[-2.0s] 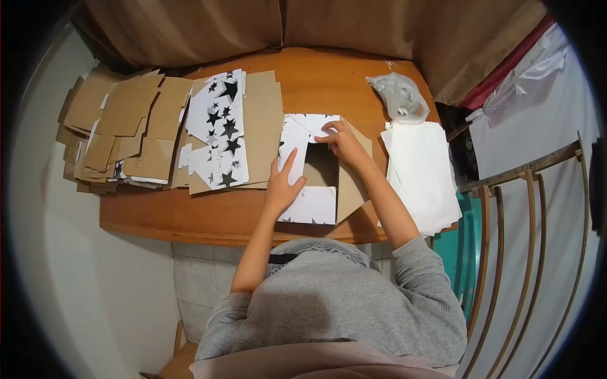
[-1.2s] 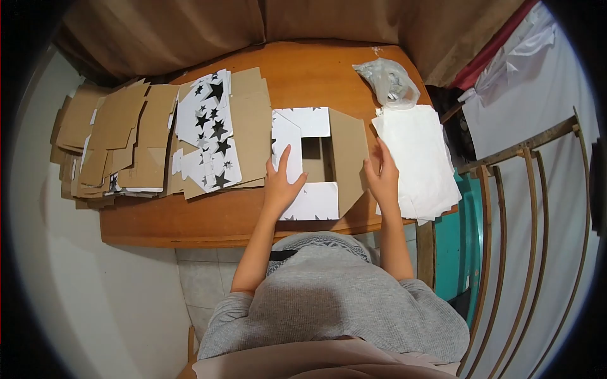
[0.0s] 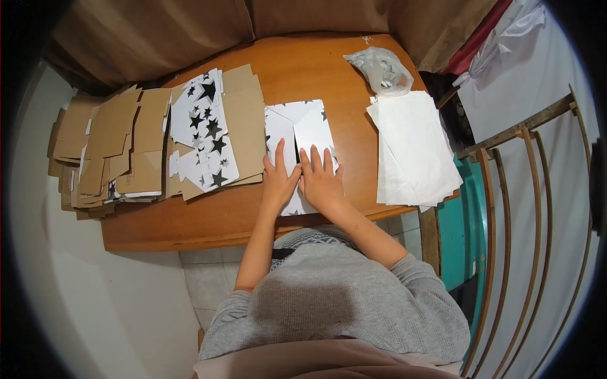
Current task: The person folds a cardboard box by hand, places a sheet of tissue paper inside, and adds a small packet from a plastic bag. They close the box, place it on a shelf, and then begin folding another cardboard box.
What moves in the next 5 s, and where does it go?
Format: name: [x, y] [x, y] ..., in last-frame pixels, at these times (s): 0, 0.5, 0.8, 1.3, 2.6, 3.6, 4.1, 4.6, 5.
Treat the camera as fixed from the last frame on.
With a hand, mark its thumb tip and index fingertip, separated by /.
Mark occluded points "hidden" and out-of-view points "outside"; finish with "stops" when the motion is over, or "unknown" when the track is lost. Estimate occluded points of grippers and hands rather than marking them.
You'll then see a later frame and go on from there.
star-patterned cardboard box: [300, 157] [300, 158] [300, 158] [302, 157] [300, 157] [300, 157] [300, 156] [300, 143] [304, 134]
left hand: [296, 167]/[280, 141] [296, 167]/[279, 141] [298, 167]/[277, 142] [301, 170]/[276, 142] [297, 145]/[265, 126] [289, 152]/[265, 138] [291, 153]/[265, 139] [278, 154]/[269, 139] [214, 145]/[246, 136]
right hand: [300, 179]/[303, 152] [303, 181]/[304, 154] [305, 182]/[306, 155] [304, 166]/[303, 143] [311, 161]/[306, 140] [321, 151]/[329, 132] [318, 149]/[330, 130] [320, 145]/[333, 120] [314, 178]/[283, 154]

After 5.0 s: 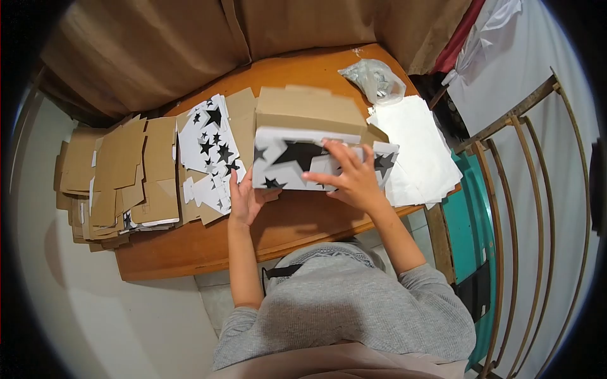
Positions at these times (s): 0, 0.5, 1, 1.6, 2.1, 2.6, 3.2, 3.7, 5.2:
white tissue paper sheet: [417, 151] [417, 151] [417, 151] [417, 151] [417, 151] [417, 151] [418, 149] [413, 148] [321, 162]
left hand: [235, 170]/[263, 158] [258, 178]/[262, 171] [273, 180]/[264, 169] [286, 172]/[260, 163] [287, 175]/[260, 163] [312, 170]/[293, 152] [405, 173]/[405, 158] [406, 171]/[401, 160] [291, 169]/[273, 147]
right hand: [332, 191]/[305, 173] [370, 171]/[376, 155] [364, 161]/[369, 151] [352, 160]/[370, 152] [348, 161]/[372, 153] [384, 173]/[393, 160] [404, 176]/[411, 157] [426, 159]/[422, 151] [351, 153]/[358, 126]

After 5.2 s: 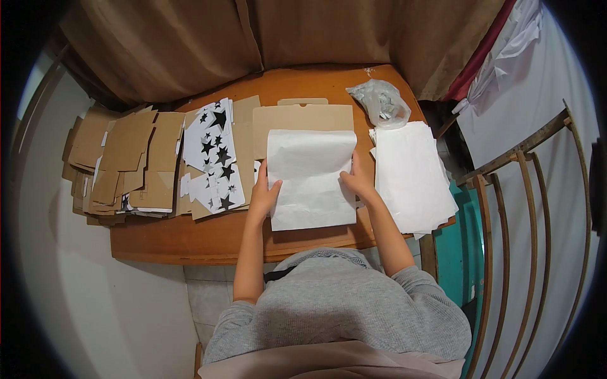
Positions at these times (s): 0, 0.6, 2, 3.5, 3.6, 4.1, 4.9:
white tissue paper sheet: [311, 178] [309, 173] [306, 155] [302, 157] [303, 156] [305, 156] [310, 149]
left hand: [278, 181]/[265, 157] [282, 174]/[268, 151] [280, 148]/[264, 125] [294, 168]/[304, 150] [293, 166]/[304, 149] [289, 181]/[273, 163] [277, 167]/[279, 150]
right hand: [340, 172]/[353, 147] [342, 175]/[353, 143] [338, 171]/[347, 144] [320, 169]/[317, 151] [323, 166]/[320, 148] [346, 157]/[339, 141] [348, 152]/[341, 137]

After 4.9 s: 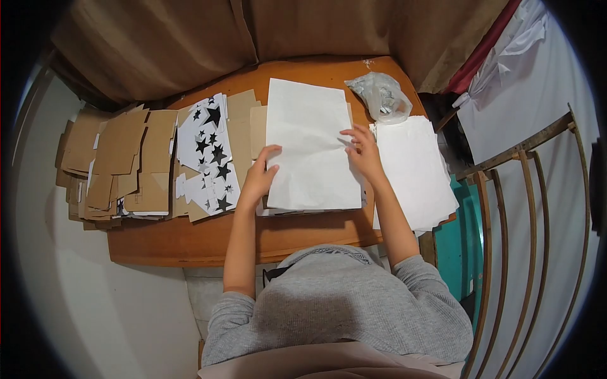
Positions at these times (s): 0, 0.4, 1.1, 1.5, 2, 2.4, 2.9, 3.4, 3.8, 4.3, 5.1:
star-patterned cardboard box: [306, 159] [306, 159] [306, 159] [306, 159] [306, 159] [306, 159] [306, 159] [304, 159] [306, 162] [306, 172] [307, 164]
white tissue paper sheet: [310, 147] [308, 157] [307, 184] [309, 181] [310, 170] [304, 165] [301, 160] [303, 160] [302, 163] [305, 174] [304, 163]
left hand: [276, 167]/[277, 149] [277, 185]/[286, 172] [287, 189]/[285, 167] [294, 198]/[286, 166] [278, 152]/[263, 139] [274, 148]/[267, 148] [266, 141]/[265, 140] [272, 138]/[258, 124] [297, 158]/[294, 134] [296, 158]/[296, 141] [367, 180]/[368, 167]
right hand: [350, 151]/[342, 135] [337, 171]/[330, 162] [319, 200]/[320, 170] [324, 173]/[328, 154] [342, 147]/[354, 126] [342, 141]/[350, 129] [333, 139]/[344, 134] [334, 131]/[346, 119] [309, 157]/[310, 134] [308, 158]/[310, 143] [390, 183]/[397, 166]

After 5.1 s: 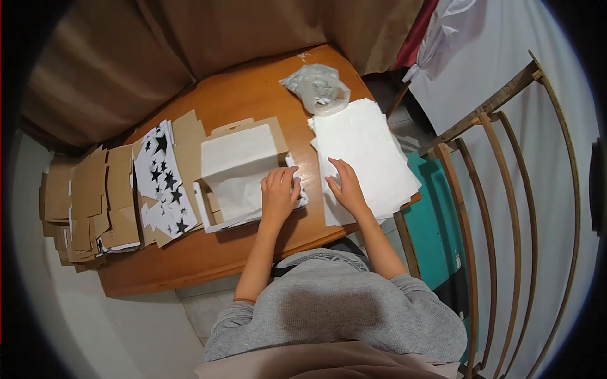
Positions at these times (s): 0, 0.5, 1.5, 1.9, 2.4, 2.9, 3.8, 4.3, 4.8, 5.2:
small white packet: hidden hidden [317, 105] [285, 155] [267, 199] [267, 199] hidden hidden hidden hidden
left hand: [298, 182]/[295, 169] [331, 153]/[330, 148] [329, 139]/[327, 137] [312, 168]/[310, 164] [215, 206]/[215, 204] [197, 205]/[193, 199] [216, 215]/[197, 196] [229, 224]/[222, 210] [230, 225]/[228, 215] [231, 225]/[231, 216]
right hand: [328, 179]/[332, 160] [346, 141]/[343, 135] [322, 96]/[317, 91] [296, 145]/[287, 141] [277, 144]/[277, 127] [277, 124]/[279, 124] [277, 178]/[282, 170] [272, 206]/[276, 189] [276, 208]/[273, 199] [274, 209]/[268, 201]

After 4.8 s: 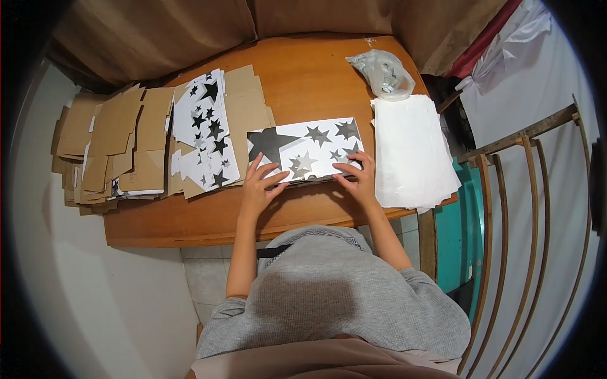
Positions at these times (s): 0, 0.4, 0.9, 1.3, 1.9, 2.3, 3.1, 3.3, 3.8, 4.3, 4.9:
left hand: [284, 184]/[286, 173] [284, 185]/[288, 175] [301, 183]/[298, 171] [307, 182]/[307, 172] [311, 176]/[309, 174] [311, 177]/[312, 172] [312, 179]/[315, 168] [312, 179]/[315, 170] [312, 183]/[312, 176] [311, 179]/[310, 172] [305, 175]/[304, 170]
right hand: [336, 177]/[337, 166] [335, 176]/[332, 167] [321, 182]/[320, 167] [321, 179]/[320, 166] [322, 179]/[321, 166] [322, 181]/[321, 166] [322, 180]/[321, 164] [321, 180]/[320, 164] [329, 184]/[322, 163] [323, 179]/[322, 163] [326, 178]/[332, 152]

